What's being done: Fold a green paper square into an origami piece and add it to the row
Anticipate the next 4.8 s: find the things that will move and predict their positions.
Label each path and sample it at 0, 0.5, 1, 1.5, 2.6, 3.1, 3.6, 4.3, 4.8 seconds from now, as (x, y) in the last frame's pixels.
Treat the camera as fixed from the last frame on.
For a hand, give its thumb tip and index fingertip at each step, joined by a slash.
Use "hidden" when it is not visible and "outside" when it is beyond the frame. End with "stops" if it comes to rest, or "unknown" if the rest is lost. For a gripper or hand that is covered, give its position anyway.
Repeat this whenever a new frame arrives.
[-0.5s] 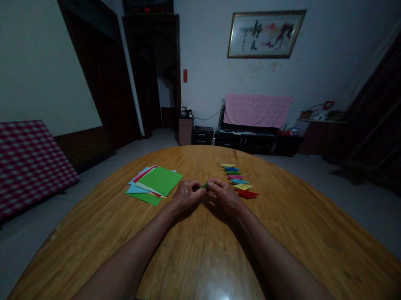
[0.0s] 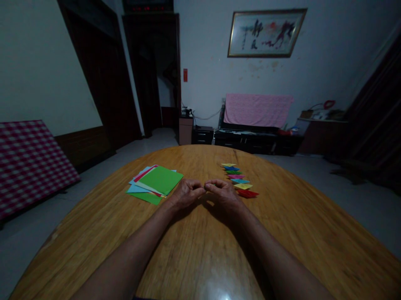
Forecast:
green origami boat: (204, 187) (209, 184) (212, 186) (211, 185) (203, 190) (202, 186) stops
left hand: (204, 190)/(202, 197) (203, 191)/(199, 196) (204, 193)/(201, 197) (206, 192)/(201, 195) (206, 189)/(201, 191) (203, 190)/(200, 189) (201, 190)/(200, 182) (200, 188)/(202, 185) (202, 187)/(200, 186)
right hand: (207, 185)/(206, 185) (206, 189)/(206, 183) (207, 188)/(207, 190) (207, 186)/(207, 190) (203, 189)/(202, 188) (201, 193)/(200, 187) (198, 192)/(200, 184) (200, 191)/(198, 184) (200, 188)/(198, 187)

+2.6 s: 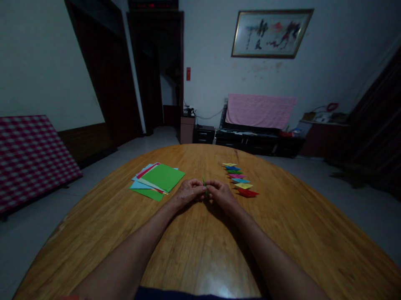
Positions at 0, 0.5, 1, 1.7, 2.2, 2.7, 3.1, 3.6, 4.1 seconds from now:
left hand: (207, 188)/(203, 189) (205, 188)/(202, 187) (202, 188)/(201, 180) (202, 187)/(203, 183) (204, 185)/(202, 185) (201, 183)/(202, 186) (201, 184)/(202, 188) (199, 185)/(200, 187) (196, 189)/(198, 190)

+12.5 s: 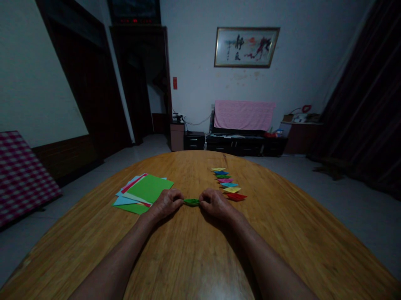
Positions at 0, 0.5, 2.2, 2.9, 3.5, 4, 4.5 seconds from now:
green origami boat: (192, 203) (191, 200) hidden (203, 170) stops
right hand: (204, 202)/(200, 204) (206, 198)/(203, 195) (202, 196)/(199, 197) stops

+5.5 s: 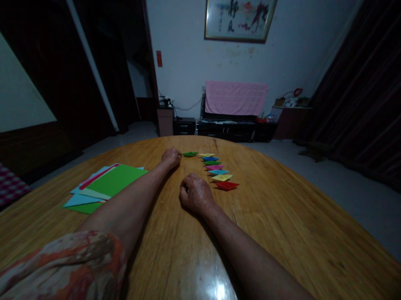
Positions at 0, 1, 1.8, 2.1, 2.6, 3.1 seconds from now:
left hand: (182, 155)/(182, 155) (139, 189)/(136, 187) (136, 184)/(137, 182) (132, 187)/(131, 188) (123, 181)/(131, 175) (137, 187)/(136, 176)

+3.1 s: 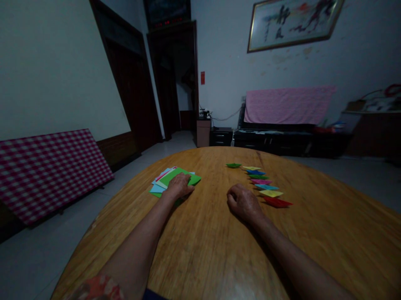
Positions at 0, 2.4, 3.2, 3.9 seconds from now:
left hand: (192, 188)/(191, 179) (185, 188)/(183, 189) (178, 185)/(182, 179) (181, 186)/(180, 186)
right hand: (232, 195)/(229, 197) (191, 190)/(191, 189) (187, 187)/(185, 183) (185, 187)/(185, 184)

